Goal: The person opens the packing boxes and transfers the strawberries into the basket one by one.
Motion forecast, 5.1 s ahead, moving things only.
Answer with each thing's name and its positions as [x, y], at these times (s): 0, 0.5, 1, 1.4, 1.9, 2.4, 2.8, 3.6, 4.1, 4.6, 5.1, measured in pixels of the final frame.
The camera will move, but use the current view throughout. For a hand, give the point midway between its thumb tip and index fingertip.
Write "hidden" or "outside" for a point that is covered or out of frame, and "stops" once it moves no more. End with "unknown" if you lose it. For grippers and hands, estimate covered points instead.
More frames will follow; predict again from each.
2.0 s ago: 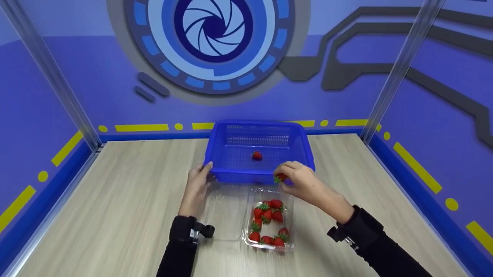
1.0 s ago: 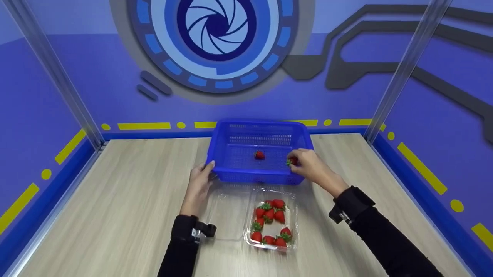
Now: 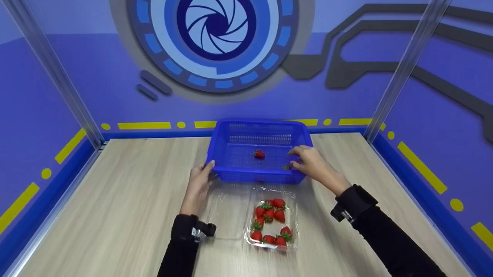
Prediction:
red strawberry: [288, 167] [230, 157] stops
red strawberry: [280, 215] [280, 215] [280, 215] [280, 215] [275, 216] [270, 218] [272, 216] [283, 199] [282, 181] [283, 144] [284, 149]
right hand: [293, 162] [292, 164] [277, 203] [277, 217] [276, 219] [270, 222] [273, 219] [282, 202] [282, 183] [284, 151] [286, 155]

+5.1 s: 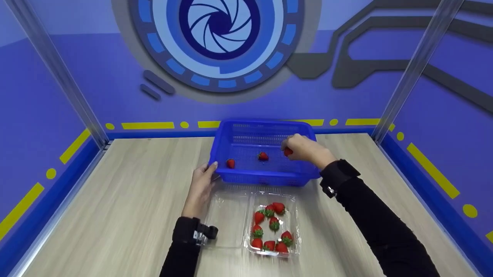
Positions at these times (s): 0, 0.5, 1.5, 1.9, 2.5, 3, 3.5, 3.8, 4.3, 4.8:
red strawberry: [288, 151] [291, 151] [270, 151] stops
red strawberry: [274, 223] [274, 223] [274, 223] [274, 223] hidden hidden hidden hidden [272, 218] [286, 185]
right hand: [290, 157] [293, 156] [277, 192] [271, 228] [276, 231] [277, 227] [278, 229] [278, 228] [277, 223] [291, 190]

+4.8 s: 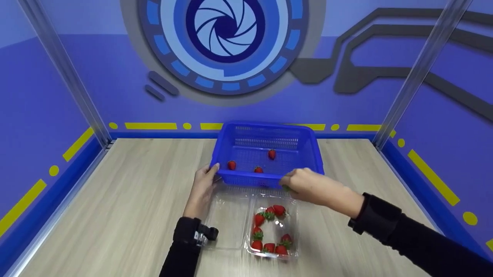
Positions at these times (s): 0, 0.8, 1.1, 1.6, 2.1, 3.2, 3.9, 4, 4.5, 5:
red strawberry: [287, 187] [298, 169] [297, 160] [293, 156] [291, 153] [293, 170] stops
red strawberry: [287, 241] [287, 241] [287, 241] [287, 241] [287, 241] [287, 241] [287, 241] [285, 240] [278, 237] [275, 237]
right hand: [292, 193] [300, 174] [301, 167] [299, 161] [296, 159] [276, 195] [283, 238] [282, 241] [278, 243] [278, 242]

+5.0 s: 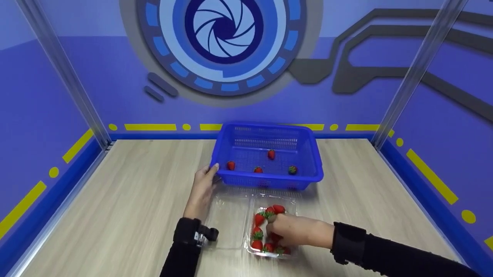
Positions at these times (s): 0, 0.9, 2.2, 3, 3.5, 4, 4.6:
red strawberry: [275, 236] [275, 234] [286, 181] [289, 176] [297, 154] [298, 153] hidden
right hand: [278, 241] [279, 240] [286, 187] [289, 181] [298, 159] stops

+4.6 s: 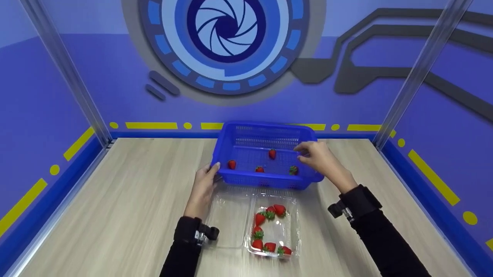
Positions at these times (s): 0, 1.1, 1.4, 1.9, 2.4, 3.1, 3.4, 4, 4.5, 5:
red strawberry: [270, 247] [270, 247] [270, 247] [266, 244] [266, 241] [267, 240] [269, 237] [282, 216] [300, 206] [302, 205]
right hand: [299, 157] [281, 250] [275, 250] [272, 240] [269, 245] [268, 245] [268, 241] [283, 220] [300, 211] [302, 209]

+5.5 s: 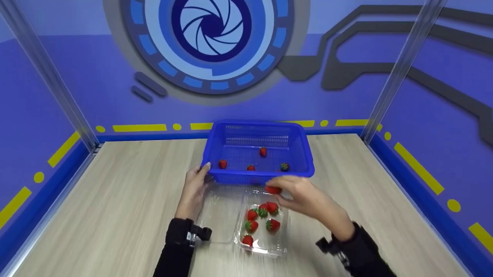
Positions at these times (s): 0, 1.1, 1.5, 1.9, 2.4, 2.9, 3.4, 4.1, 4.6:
red strawberry: [273, 189] [279, 154] [277, 171] stops
right hand: [274, 194] [280, 160] [280, 160] [280, 161] [270, 184] [250, 231] [252, 244] [253, 249] [260, 247]

